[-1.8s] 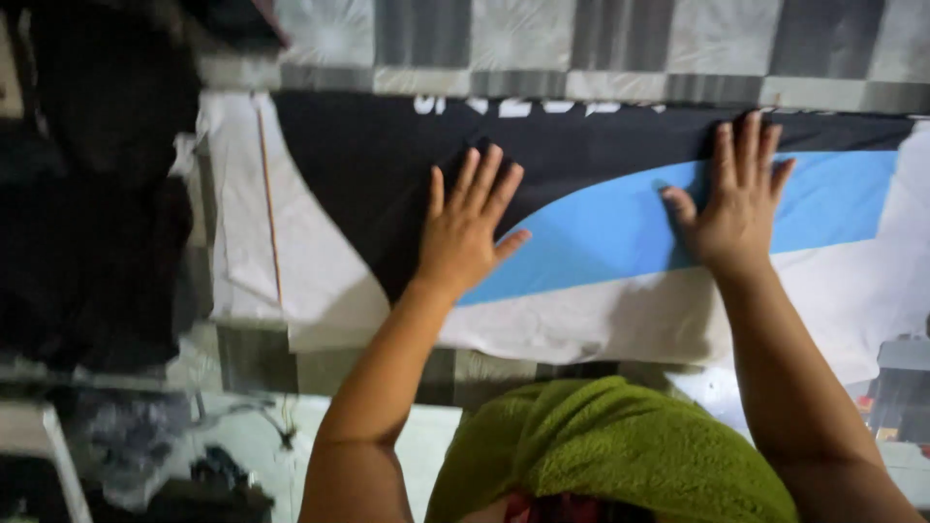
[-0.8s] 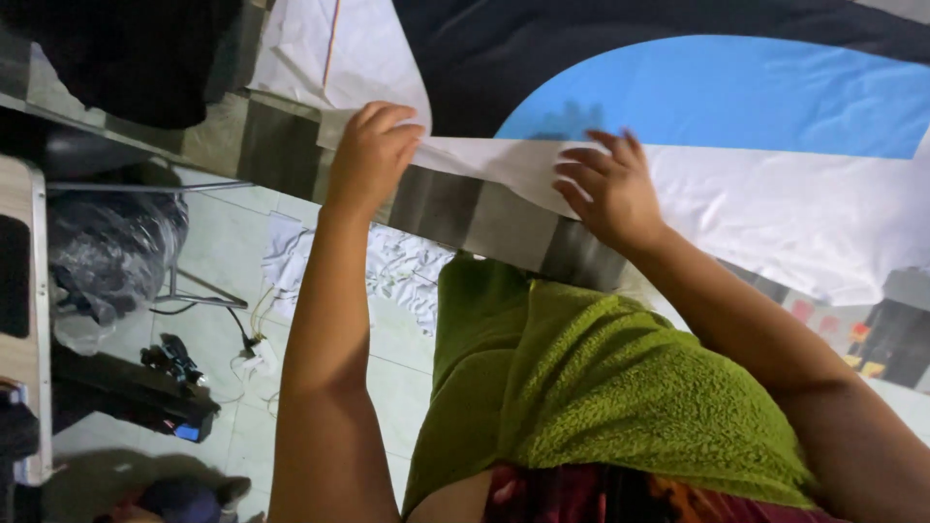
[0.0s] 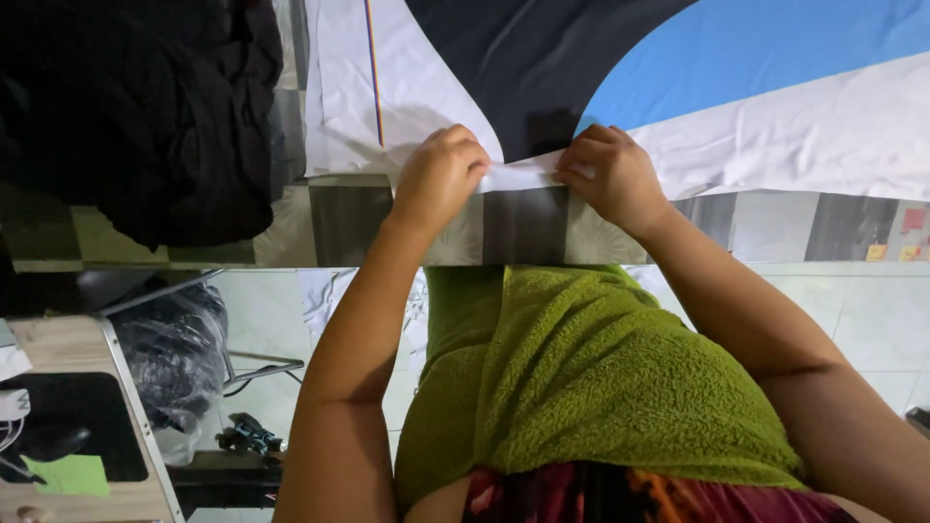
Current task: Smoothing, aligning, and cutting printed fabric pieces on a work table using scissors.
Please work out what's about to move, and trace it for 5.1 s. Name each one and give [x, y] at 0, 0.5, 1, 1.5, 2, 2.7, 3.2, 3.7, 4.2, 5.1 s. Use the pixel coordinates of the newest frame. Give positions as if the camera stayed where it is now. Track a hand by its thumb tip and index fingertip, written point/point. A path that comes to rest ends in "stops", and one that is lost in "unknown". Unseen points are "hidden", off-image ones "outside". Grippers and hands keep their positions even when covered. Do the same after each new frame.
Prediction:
black, blue and white printed fabric piece: [647, 65] [646, 60] [646, 61] [648, 61] [644, 65] [644, 63] [650, 61] [651, 21] [674, 19] [669, 5]
left hand: [481, 169]/[481, 167] [484, 168]/[482, 165] [481, 155]/[487, 144] [447, 147]/[457, 150] [428, 153]/[441, 156] [430, 158]/[435, 160] [395, 138]/[398, 107] [322, 91]/[321, 94] outside outside
right hand: [558, 174]/[564, 164] [561, 168]/[564, 160] [565, 145]/[565, 140] [566, 161]/[565, 157] [560, 166]/[563, 173] [549, 167]/[561, 177] [547, 179]/[543, 160] [541, 168]/[543, 157] [557, 16]/outside outside

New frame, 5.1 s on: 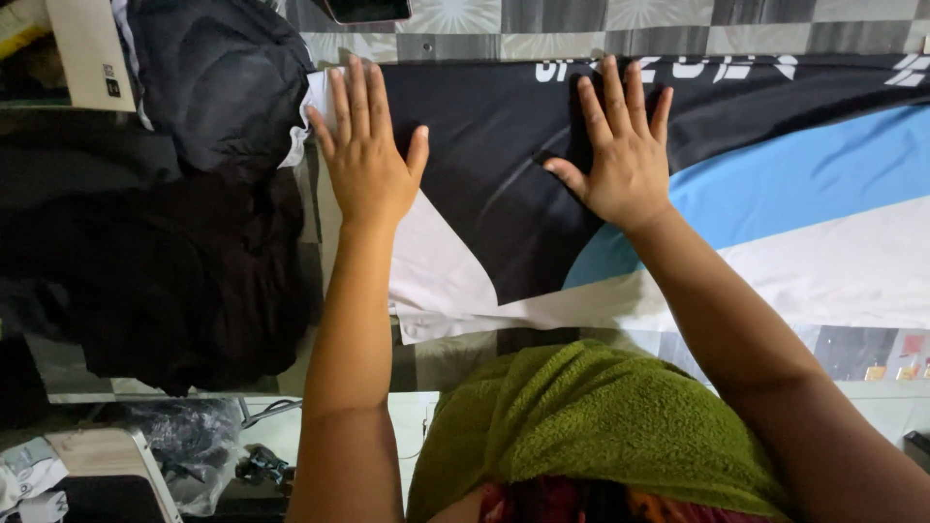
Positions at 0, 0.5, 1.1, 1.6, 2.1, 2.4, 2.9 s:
black, blue and white printed fabric piece: [676, 189] [669, 201] [652, 227] [692, 220] [717, 216] [694, 178] [730, 185]
left hand: [423, 126]/[374, 67] [446, 181]/[408, 125] [453, 266]/[416, 215] [444, 297]/[412, 252] [563, 277]/[531, 232] [855, 337]/[881, 302] outside
right hand: [542, 163]/[581, 78] [694, 238]/[773, 169] [681, 283]/[749, 219] [762, 292]/[841, 246] outside outside outside

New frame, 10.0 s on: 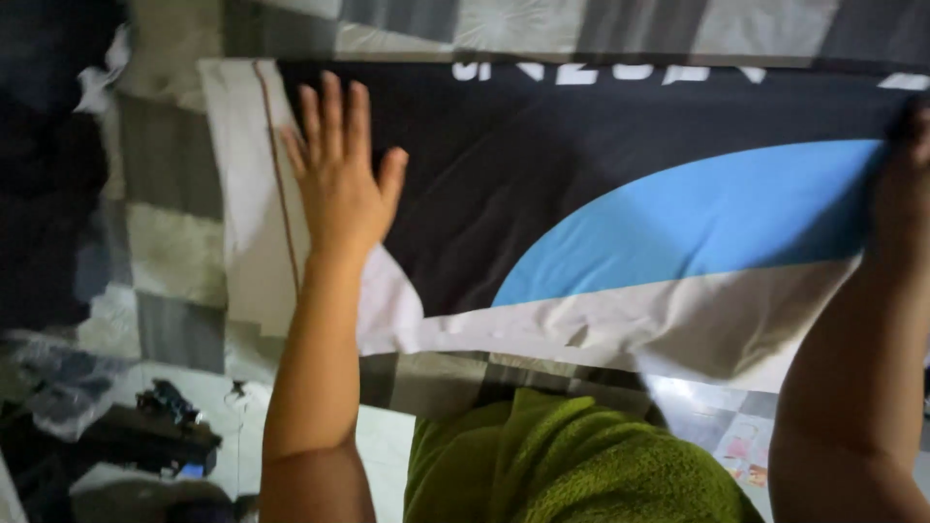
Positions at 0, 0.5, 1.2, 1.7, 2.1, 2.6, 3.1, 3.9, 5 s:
black, blue and white printed fabric piece: [596, 203] [609, 158] [580, 200] [565, 218] [567, 223] [556, 221] [561, 218] [567, 220] [569, 216]
left hand: [399, 151]/[356, 83] [345, 262]/[320, 249] [401, 311]/[400, 300] [369, 301]/[375, 310] [356, 310]/[360, 317] [257, 294]/[277, 295] [402, 353]/[397, 324] [375, 305]/[392, 299] [375, 310]/[381, 305]
right hand: [915, 96]/[902, 100] [775, 193]/[805, 192] [442, 314]/[448, 313] [438, 326]/[440, 327] [434, 334]/[436, 333] [418, 346]/[429, 334] [410, 343]/[419, 339] [441, 323]/[428, 314] [439, 318]/[441, 311]

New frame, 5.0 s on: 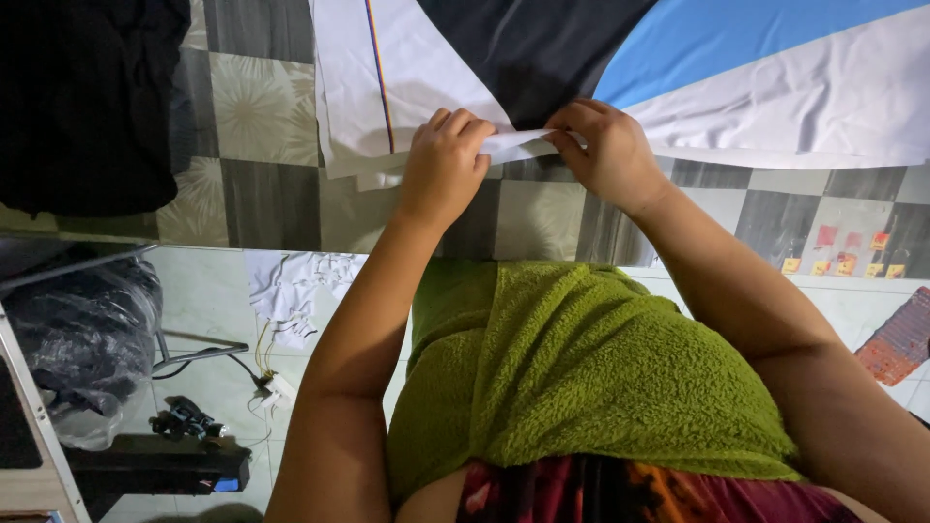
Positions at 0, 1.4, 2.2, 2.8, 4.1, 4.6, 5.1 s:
black, blue and white printed fabric piece: [639, 44] [694, 7] [681, 25] outside [686, 40] [696, 50] [647, 81]
black scissors: hidden hidden outside hidden outside outside [688, 402]
left hand: [477, 151]/[487, 137] [487, 51]/outside outside outside [489, 145]/[462, 77] [478, 181]/[462, 136] [478, 199]/[482, 190]
right hand: [549, 135]/[550, 126] [503, 78]/[513, 15] [515, 54]/outside outside outside [873, 314]/[902, 306] [693, 382]/[660, 342]

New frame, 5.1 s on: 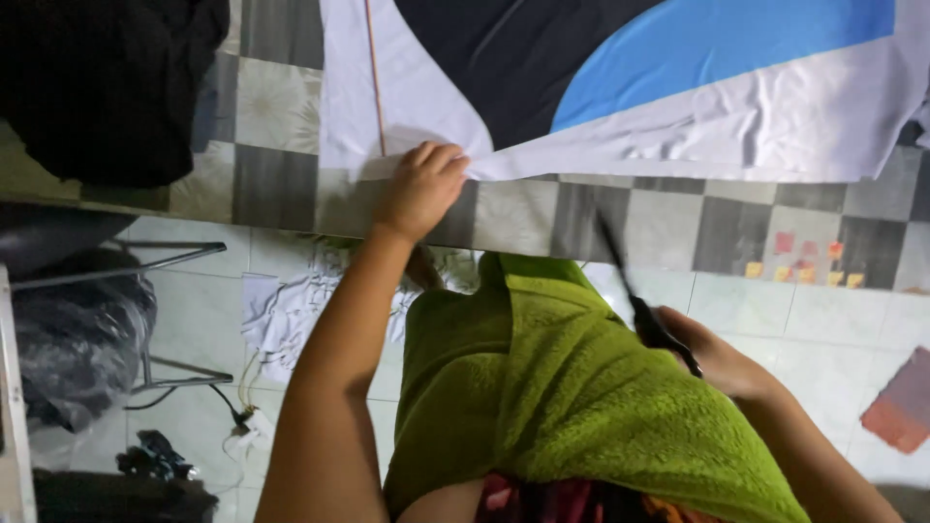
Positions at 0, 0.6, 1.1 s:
black, blue and white printed fabric piece: [603, 65] [584, 42] [569, 66]
black scissors: [639, 308] [487, 262] [401, 192]
left hand: [461, 174]/[465, 164] [460, 145]/[455, 148] [465, 140]/[468, 133]
right hand: [664, 349]/[636, 324] [555, 309]/[540, 299] [535, 259]/[498, 280]

